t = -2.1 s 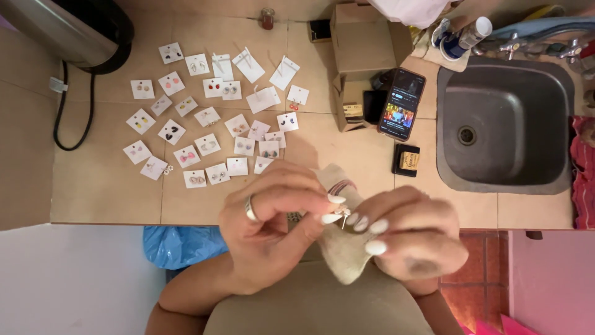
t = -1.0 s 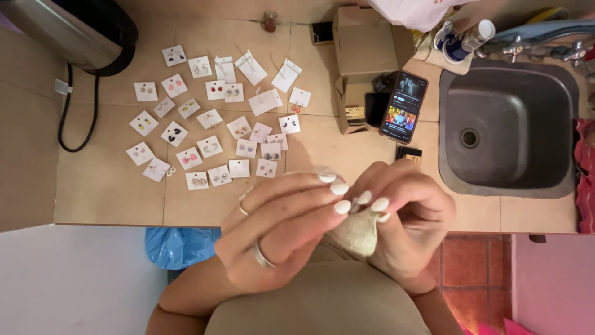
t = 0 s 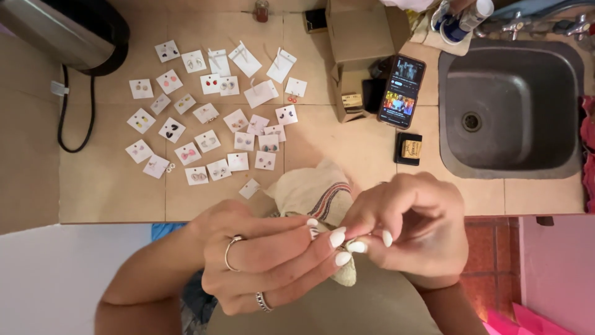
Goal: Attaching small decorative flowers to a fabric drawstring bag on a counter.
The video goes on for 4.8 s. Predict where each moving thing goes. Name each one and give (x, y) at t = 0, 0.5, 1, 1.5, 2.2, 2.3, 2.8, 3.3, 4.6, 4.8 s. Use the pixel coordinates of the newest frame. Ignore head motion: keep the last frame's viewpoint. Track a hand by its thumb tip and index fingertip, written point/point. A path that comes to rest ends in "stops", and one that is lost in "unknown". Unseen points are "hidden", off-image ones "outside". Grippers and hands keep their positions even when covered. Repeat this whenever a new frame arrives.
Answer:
beige cloth with red stripes: (321, 203) (319, 208) (312, 200) (298, 210) (276, 213) (266, 215) (216, 209) (165, 216) (134, 185) (142, 190)
small metal earring: (343, 247) (347, 257) (341, 240) (326, 249) (316, 267) (303, 267) (260, 256) (178, 259) (144, 229) (150, 229)
left hand: (322, 239)/(332, 247) (321, 240)/(333, 263) (316, 235)/(322, 250) (297, 240)/(311, 257) (275, 247)/(299, 271) (267, 271)/(292, 275) (242, 236)/(239, 259) (170, 264)/(163, 270) (138, 232)/(126, 226) (149, 234)/(134, 226)
right hand: (357, 241)/(390, 237) (360, 251)/(378, 240) (358, 242)/(375, 245) (345, 255)/(360, 252) (344, 258)/(353, 260) (334, 257)/(341, 257) (264, 256)/(294, 260) (204, 254)/(215, 249) (155, 237)/(163, 228) (167, 230)/(164, 227)

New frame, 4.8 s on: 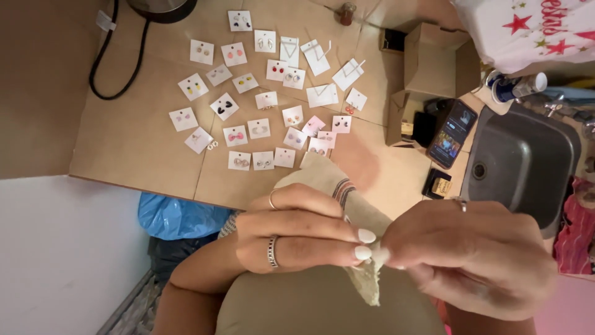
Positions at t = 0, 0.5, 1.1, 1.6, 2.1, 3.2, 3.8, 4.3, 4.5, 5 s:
beige cloth with red stripes: (351, 207) (367, 213) (386, 223) (397, 245) (405, 228) (382, 207) (385, 217) (388, 227) (389, 228) (381, 221)
small metal earring: (376, 254) (386, 257) (397, 260) (380, 241) (384, 231) hidden hidden hidden hidden hidden
left hand: (350, 253)/(359, 247) (375, 261)/(383, 250) (384, 257)/(388, 247) (370, 238)/(375, 229) (377, 224)/(379, 220) (389, 250)/(402, 258) (393, 265)/(405, 271) (390, 291)/(402, 298) (394, 282)/(402, 286) (385, 276)/(402, 283)
right hand: (398, 260)/(391, 255) (415, 268)/(433, 269) (422, 261)/(424, 266) (452, 274)/(443, 256) (457, 241)/(437, 241) (403, 254)/(410, 248) (416, 279)/(414, 261) (433, 289)/(421, 278) (430, 289)/(420, 276) (419, 293)/(422, 277)

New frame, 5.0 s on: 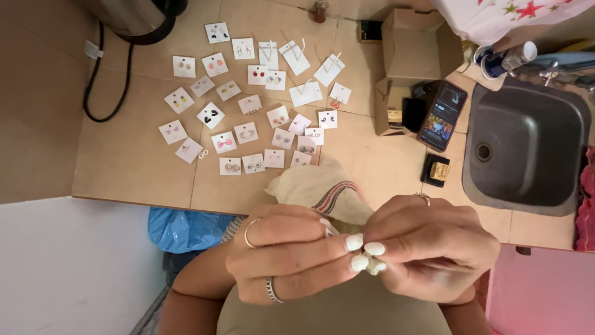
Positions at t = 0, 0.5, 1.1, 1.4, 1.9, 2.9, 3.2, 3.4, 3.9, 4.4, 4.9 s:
beige cloth with red stripes: (333, 199) (341, 199) (322, 177) (327, 239) (348, 179) (328, 175) (314, 177) (311, 175) (348, 181) (344, 232) (380, 202)
small metal earring: hidden (352, 236) (346, 212) (342, 202) (362, 222) (366, 233) (367, 235) (363, 232) (366, 221) (355, 199) (366, 216)
left hand: (339, 253)/(351, 257) (333, 242)/(336, 234) (348, 235)/(349, 219) (328, 210)/(325, 203) (346, 221)/(352, 210) (353, 236)/(359, 226) (353, 234)/(358, 227) (351, 233)/(354, 225) (353, 220)/(355, 213) (342, 200)/(346, 194) (355, 209)/(359, 201)
right hand: (375, 267)/(376, 250) (384, 261)/(374, 258) (365, 232)/(370, 229) (362, 262)/(348, 259) (387, 227)/(384, 226) (378, 237)/(381, 225) (390, 229)/(391, 217) (379, 240)/(382, 231) (404, 241)/(422, 231) (377, 267)/(362, 252) (420, 234)/(422, 228)

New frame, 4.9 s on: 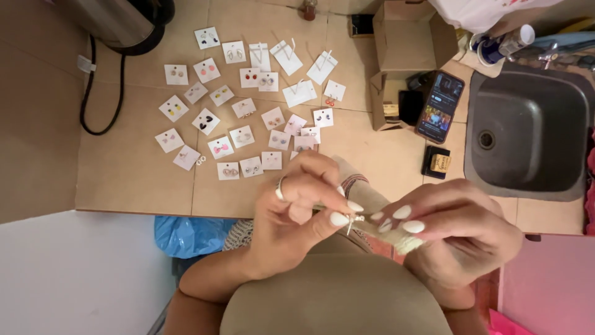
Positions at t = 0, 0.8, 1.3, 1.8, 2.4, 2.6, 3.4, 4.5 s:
beige cloth with red stripes: (370, 205) (336, 197) (329, 198) (332, 200) (361, 204) (347, 200) (344, 197) (343, 189)
small metal earring: (354, 221) hidden hidden hidden (369, 226) hidden hidden (381, 236)
left hand: (344, 214)/(346, 206) (345, 228)/(362, 230) (354, 241)/(358, 245) (361, 234)/(367, 243) (350, 211)/(357, 214) (347, 226)/(363, 217) (366, 243)/(373, 236) (362, 255)/(370, 237)
right hand: (412, 236)/(414, 229) (382, 240)/(386, 234) (383, 259)/(385, 246) (388, 253)/(390, 242) (400, 239)/(402, 234) (378, 231)/(392, 232) (371, 254)/(385, 225) (390, 239)/(392, 235)

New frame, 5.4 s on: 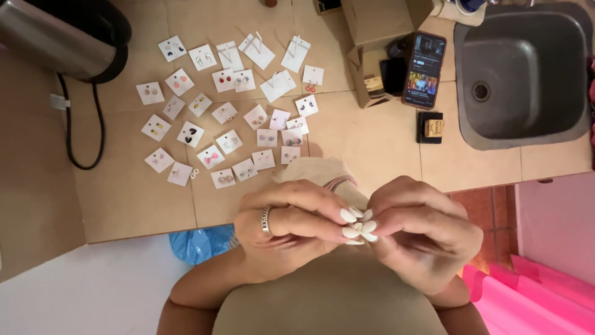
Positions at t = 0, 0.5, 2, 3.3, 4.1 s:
beige cloth with red stripes: (330, 181) (332, 173) (358, 163) (296, 184) (257, 186)
small metal earring: (359, 227) (363, 211) (438, 202) (329, 225) (276, 226)
left hand: (352, 241)/(343, 234) (351, 223)/(353, 220) (427, 213)/(426, 203) (314, 236)/(315, 235) (266, 246)/(255, 234)
right hand: (367, 227)/(373, 224) (379, 214)/(379, 211) (433, 198)/(442, 191) (357, 228)/(358, 225) (323, 221)/(331, 216)

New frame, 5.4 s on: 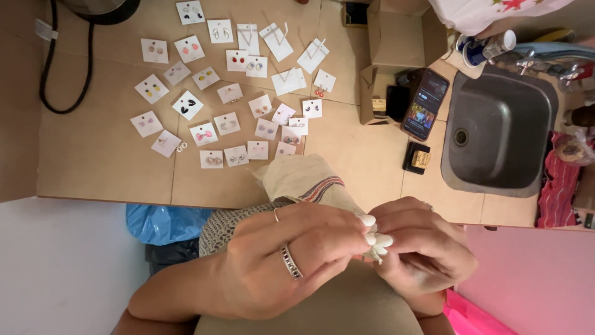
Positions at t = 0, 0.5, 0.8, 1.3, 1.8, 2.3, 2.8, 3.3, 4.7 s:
beige cloth with red stripes: (316, 188) (313, 184) (313, 184) (319, 183) (312, 189) (310, 186) (316, 180) (310, 169) (317, 166)
small metal earring: hidden hidden hidden hidden (359, 240) (359, 241) (375, 248) (375, 240) hidden
left hand: (357, 242)/(363, 237) (361, 244)/(382, 240) (358, 250)/(368, 247) (361, 245)/(370, 235) (351, 253)/(335, 230) (350, 251)/(334, 222) (370, 258)/(371, 236) (370, 247)/(375, 232) (373, 230)/(384, 217)
right hand: (378, 247)/(383, 241) (382, 259)/(378, 249) (384, 256)/(374, 249) (377, 248)/(368, 238) (377, 256)/(367, 250) (365, 246)/(363, 249) (388, 244)/(383, 238) (383, 234)/(385, 227) (385, 222)/(388, 215)

